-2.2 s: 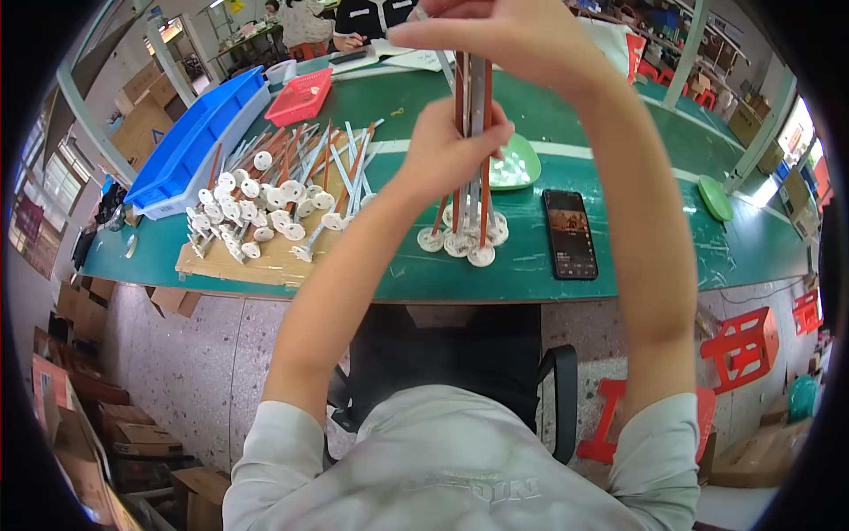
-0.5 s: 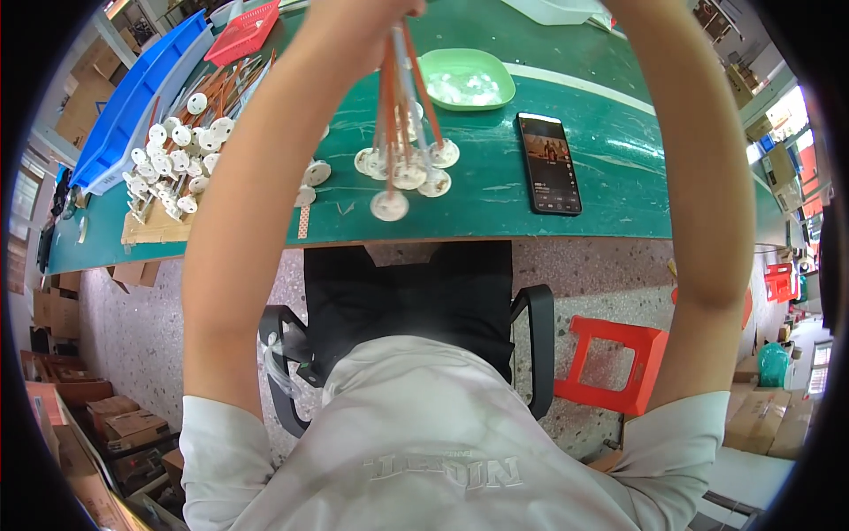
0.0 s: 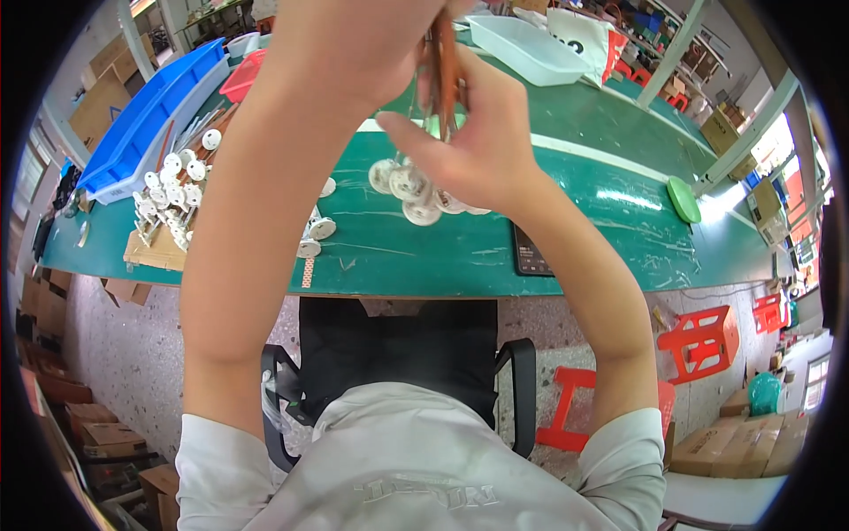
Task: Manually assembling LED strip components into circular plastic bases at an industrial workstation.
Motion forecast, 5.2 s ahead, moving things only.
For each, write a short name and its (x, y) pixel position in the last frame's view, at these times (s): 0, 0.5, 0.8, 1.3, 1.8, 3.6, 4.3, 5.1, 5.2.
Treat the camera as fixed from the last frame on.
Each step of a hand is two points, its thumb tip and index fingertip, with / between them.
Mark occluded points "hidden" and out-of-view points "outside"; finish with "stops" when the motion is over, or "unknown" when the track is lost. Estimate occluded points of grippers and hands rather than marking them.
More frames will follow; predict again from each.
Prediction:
bundle of LED strips with white round bases: (435, 126) (418, 104) (446, 72) (389, 101) (414, 121) (396, 118) stops
bundle of LED strips with white round bases: (318, 226) (318, 226) (318, 226) (318, 226) (318, 226) (333, 180) (357, 170) (340, 160) (337, 151)
left hand: outside outside (453, 138)/(434, 60) (391, 106)/(376, 93) (419, 111)/(401, 122) (261, 217)/(259, 223) (274, 228)/(269, 237) (283, 222)/(275, 229) (281, 222)/(274, 230)
right hand: (390, 123)/(421, 86) (396, 62)/(396, 64) (432, 12)/(433, 23) (378, 82)/(381, 85) (408, 101)/(417, 103) (308, 166)/(321, 154) (325, 161)/(336, 155) (297, 159)/(313, 145) (296, 149)/(313, 136)

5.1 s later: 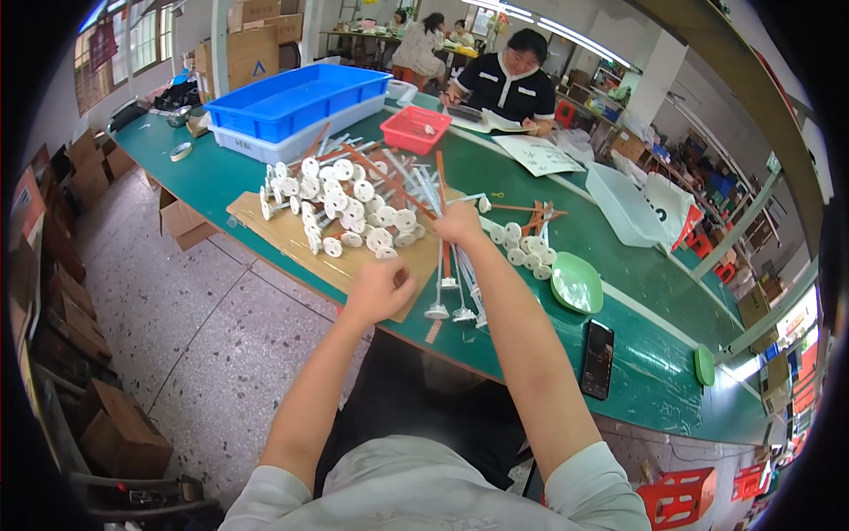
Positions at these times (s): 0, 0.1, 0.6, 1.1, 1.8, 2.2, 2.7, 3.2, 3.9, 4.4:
bundle of LED strips with white round bases: (454, 242) (456, 234) (512, 232) (537, 255) (526, 252) (530, 251) (538, 251) (544, 258) (543, 253) (564, 271)
left hand: (414, 275)/(402, 277) (412, 274)/(401, 277) (552, 180)/(518, 123) (580, 212)/(565, 217) (558, 204)/(547, 211) (567, 214)/(545, 208) (574, 225)/(550, 218) (572, 224)/(557, 217) (569, 218)/(554, 225) (433, 197)/(420, 188)
right hand: (430, 225)/(445, 220) (436, 217)/(451, 214) (490, 218)/(492, 220) (506, 256)/(514, 244) (517, 290)/(511, 261) (523, 293)/(521, 259) (531, 300)/(522, 266) (532, 300)/(525, 264) (506, 281)/(525, 239) (541, 255)/(549, 252)

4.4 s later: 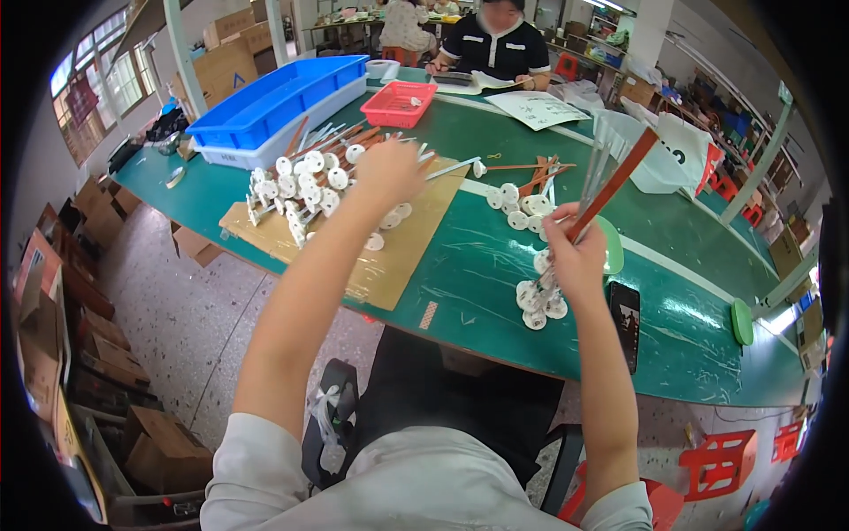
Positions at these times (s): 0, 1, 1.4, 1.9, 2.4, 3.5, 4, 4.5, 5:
bundle of LED strips with white round bases: (568, 239) (570, 229) (549, 225) (531, 218) (595, 220) (605, 222) (579, 232) (640, 253) (687, 235)
left hand: (421, 173)/(408, 166) (464, 200)/(455, 199) (516, 287)/(513, 235) (528, 233)/(523, 207) (611, 158)/(603, 140) (634, 126)/(627, 134) (583, 135)/(577, 145) (687, 36)/(677, 49) (486, 276)/(480, 250)
right hand: (546, 221)/(555, 217) (515, 238)/(551, 202) (522, 213)/(532, 205) (504, 193)/(555, 135) unknown

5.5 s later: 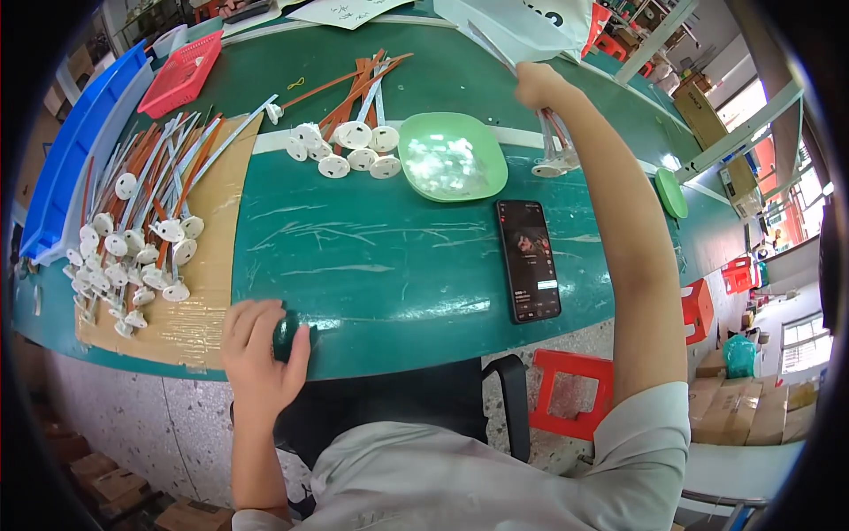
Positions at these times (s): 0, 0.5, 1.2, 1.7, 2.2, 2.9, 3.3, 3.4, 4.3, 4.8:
bundle of LED strips with white round bases: (544, 113) (511, 104) (498, 106) (497, 99) stops
bundle of LED strips with white round bases: hidden hidden hidden hidden hidden (93, 193) (99, 184) (98, 182) (64, 162) (111, 169)
left hand: (298, 330)/(282, 313) (300, 338)/(285, 324) (303, 343)/(287, 328) (312, 330)/(297, 319) (130, 180)/(117, 156) (102, 195)/(94, 198) (105, 185)/(95, 182) (107, 182)/(97, 182) (51, 170)/(50, 175) unknown
right hand: (520, 92)/(523, 87) (500, 97)/(493, 93) (474, 103)/(488, 83) (445, 292)/(451, 267) (399, 301)/(403, 287) stops

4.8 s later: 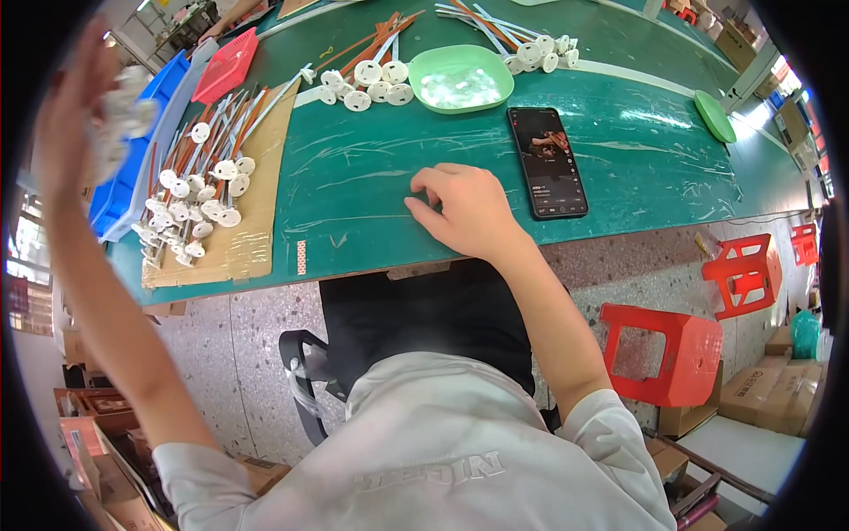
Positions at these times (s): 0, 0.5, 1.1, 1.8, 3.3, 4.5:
bundle of LED strips with white round bases: (169, 136) (322, 113) (371, 108) (321, 130) (350, 114) (374, 95)
right hand: (417, 203)/(422, 193) (419, 204)/(427, 198) (355, 181)/(386, 104) (293, 134)/(312, 143) (302, 116)/(317, 131) (336, 95)/(340, 116)

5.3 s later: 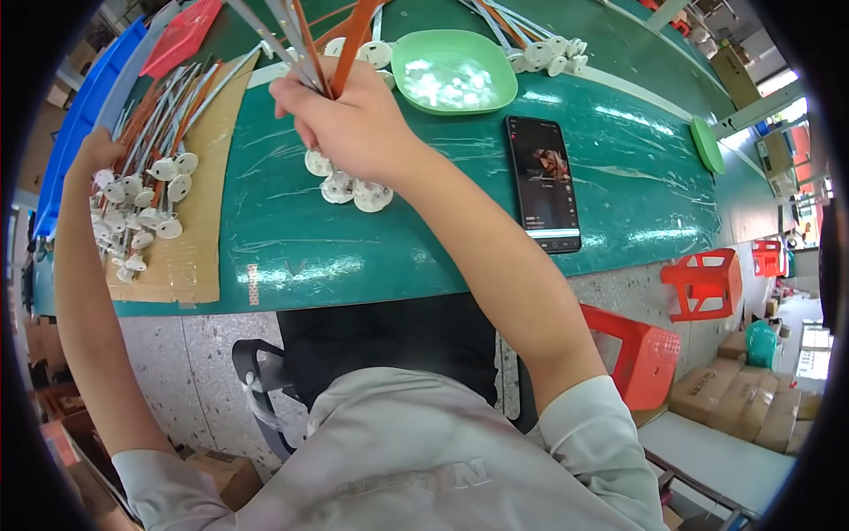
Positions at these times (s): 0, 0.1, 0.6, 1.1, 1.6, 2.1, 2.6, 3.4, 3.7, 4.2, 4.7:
bundle of LED strips with white round bases: (328, 96) (331, 96) (333, 101) (329, 102) (328, 98) (316, 99) (336, 86) (344, 80) (343, 84) (338, 84) (335, 100)
bundle of LED strips with white round bases: (117, 149) (120, 147) (122, 151) (117, 147) (90, 140) hidden (35, 207) (219, 138) (220, 155) (213, 164) (202, 150)
left hand: (119, 149)/(107, 143) (123, 143)/(110, 138) (126, 153)/(121, 144) (123, 147)/(118, 134) (91, 138)/(93, 128) unknown
right hand: (276, 90)/(287, 112) (280, 91)/(291, 113) (279, 100)/(290, 117) (277, 100)/(292, 117) (275, 101)/(289, 113) (256, 108)/(278, 113) (280, 91)/(297, 109) (291, 65)/(302, 103) (288, 68)/(301, 105) (280, 76)/(298, 107) (272, 124)/(290, 116)

